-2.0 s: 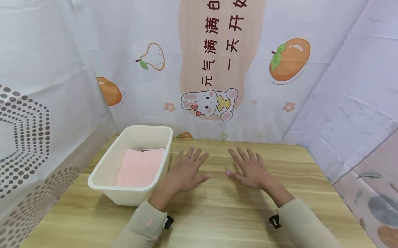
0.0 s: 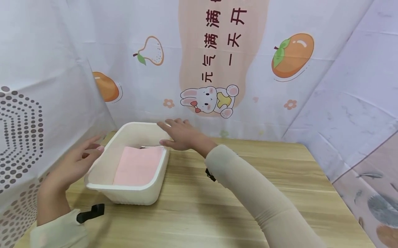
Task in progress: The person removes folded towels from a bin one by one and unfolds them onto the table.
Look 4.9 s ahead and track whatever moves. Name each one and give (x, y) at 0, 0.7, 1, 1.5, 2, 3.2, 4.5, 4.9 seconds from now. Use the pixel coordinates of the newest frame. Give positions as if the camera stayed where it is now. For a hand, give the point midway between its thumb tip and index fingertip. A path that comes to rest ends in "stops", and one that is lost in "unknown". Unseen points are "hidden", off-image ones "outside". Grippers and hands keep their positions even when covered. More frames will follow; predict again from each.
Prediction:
left hand: (98, 143) (92, 153) (95, 154) stops
right hand: (155, 133) (139, 144) (137, 144) (142, 148) (140, 151) (141, 154) stops

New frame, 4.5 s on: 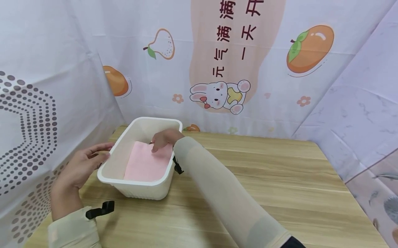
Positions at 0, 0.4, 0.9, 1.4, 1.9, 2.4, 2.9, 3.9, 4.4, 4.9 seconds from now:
pink towel: (148, 163) (148, 162) (148, 161) (146, 158) (143, 148) (145, 128) (179, 117) (229, 186) (231, 178) (231, 178)
right hand: (149, 148) (150, 150) (148, 151) (140, 145) (134, 134) (142, 109) (177, 95) (226, 166) (230, 158) (233, 160)

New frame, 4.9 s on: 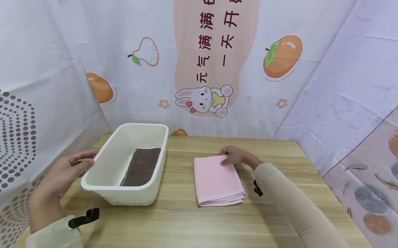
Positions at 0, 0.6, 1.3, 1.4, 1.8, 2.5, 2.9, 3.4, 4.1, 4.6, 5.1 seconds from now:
left hand: (93, 157) (88, 154) (135, 143) (144, 144) (170, 144) (214, 169) (210, 177) (206, 186) (207, 187) (208, 192) (213, 193)
right hand: (219, 162) (222, 160) (223, 161) (223, 161) (224, 161) (226, 162) (226, 162) (227, 164) (232, 159) (235, 175) (239, 177)

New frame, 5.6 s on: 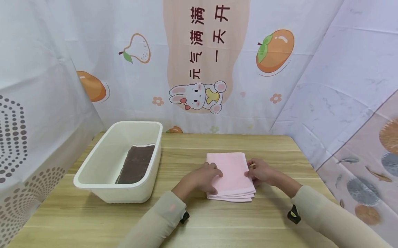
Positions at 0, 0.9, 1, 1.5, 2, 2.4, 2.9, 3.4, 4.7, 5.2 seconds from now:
pink towel: (230, 176) (254, 173) (256, 174) (259, 174) (259, 173) (259, 173) (259, 173) (259, 175) (253, 177) (254, 177)
left hand: (218, 187) (244, 185) (246, 185) (250, 186) (265, 195) (268, 194) (266, 189) (259, 173) (225, 185) (244, 184)
right hand: (245, 173) (269, 173) (270, 173) (275, 176) (283, 186) (285, 190) (283, 190) (278, 186) (275, 182) (271, 179)

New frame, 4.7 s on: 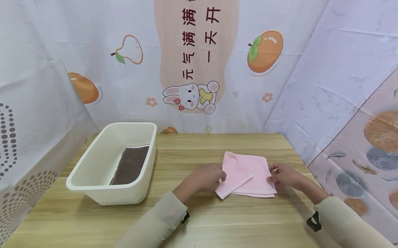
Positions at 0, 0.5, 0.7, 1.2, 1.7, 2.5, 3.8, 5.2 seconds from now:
pink towel: (247, 175) (247, 175) (248, 175) (246, 175) (246, 175) (230, 172) (224, 173) (219, 178)
left hand: (219, 183) (238, 182) (239, 185) (238, 186) (239, 181) (201, 151) (202, 173) (184, 193)
right hand: (268, 179) (264, 177) (263, 177) (262, 178) (262, 178) (262, 178) (239, 173) (253, 195)

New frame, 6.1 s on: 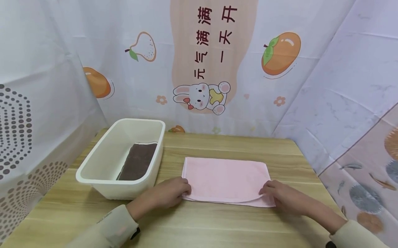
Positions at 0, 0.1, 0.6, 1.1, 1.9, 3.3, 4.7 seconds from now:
pink towel: (227, 181) (227, 181) (228, 183) (229, 182) (229, 169) (226, 166) (224, 167)
left hand: (181, 197) (182, 197) (185, 192) (186, 167) (189, 137) (191, 129) (189, 130)
right hand: (268, 198) (267, 199) (271, 197) (271, 172) (269, 142) (253, 133) (250, 134)

